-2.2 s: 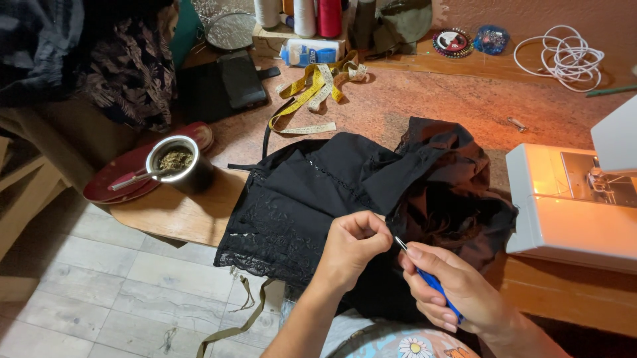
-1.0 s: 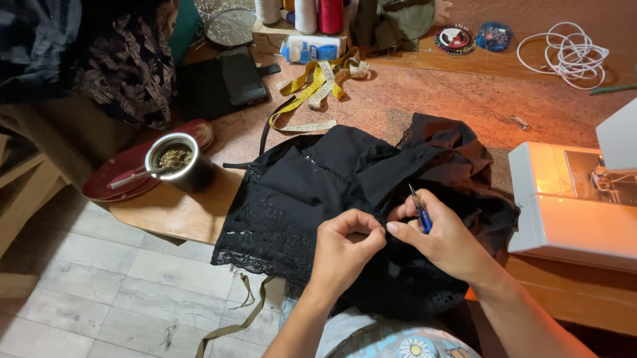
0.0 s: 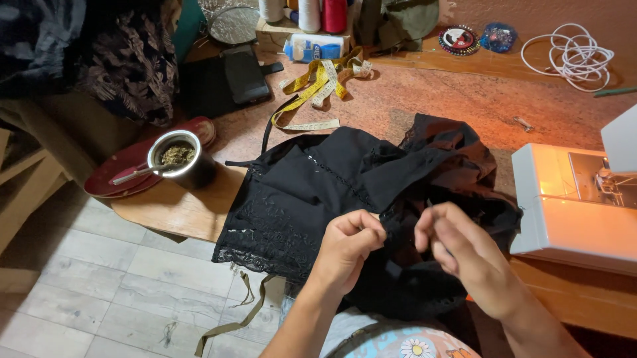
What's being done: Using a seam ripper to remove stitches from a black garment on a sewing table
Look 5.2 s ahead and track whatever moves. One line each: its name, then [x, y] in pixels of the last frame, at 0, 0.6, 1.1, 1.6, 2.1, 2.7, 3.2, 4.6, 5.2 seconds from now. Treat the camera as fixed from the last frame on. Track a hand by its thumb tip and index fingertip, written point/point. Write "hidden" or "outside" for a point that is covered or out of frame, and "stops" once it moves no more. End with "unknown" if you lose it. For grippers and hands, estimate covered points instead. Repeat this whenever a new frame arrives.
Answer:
blue-handled thread snips: [424, 241] [429, 272] [428, 270] [425, 268] [424, 270] [425, 271] [426, 263] stops
left hand: [379, 225]/[376, 226] [387, 235]/[380, 235] stops
right hand: [395, 241]/[403, 248] [410, 238]/[405, 268] [408, 238]/[404, 266] [405, 238]/[406, 267] [404, 240]/[406, 269] [404, 241]/[408, 269] [408, 236]/[411, 262] stops

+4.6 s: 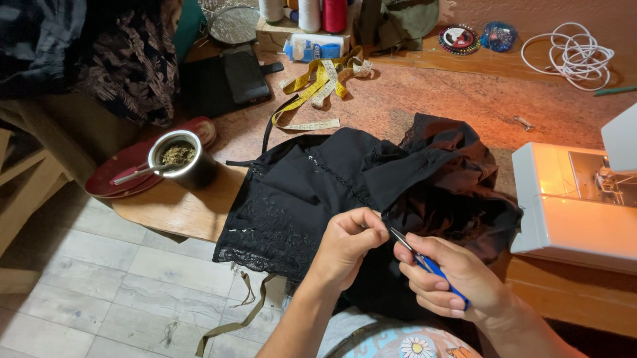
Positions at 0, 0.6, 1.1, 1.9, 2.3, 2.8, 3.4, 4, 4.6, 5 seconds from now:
blue-handled thread snips: [426, 263] [430, 265] [427, 262] [427, 262] [426, 262] [425, 261] [424, 262] [409, 252] [417, 262] [427, 265]
right hand: [410, 236]/[409, 264] [410, 237]/[411, 265] [410, 235]/[411, 262] [409, 236]/[410, 263] [409, 235]/[410, 262] [408, 235]/[411, 262] [406, 235]/[407, 263] [400, 249]/[414, 268] [403, 241]/[408, 267] [403, 237]/[407, 265]

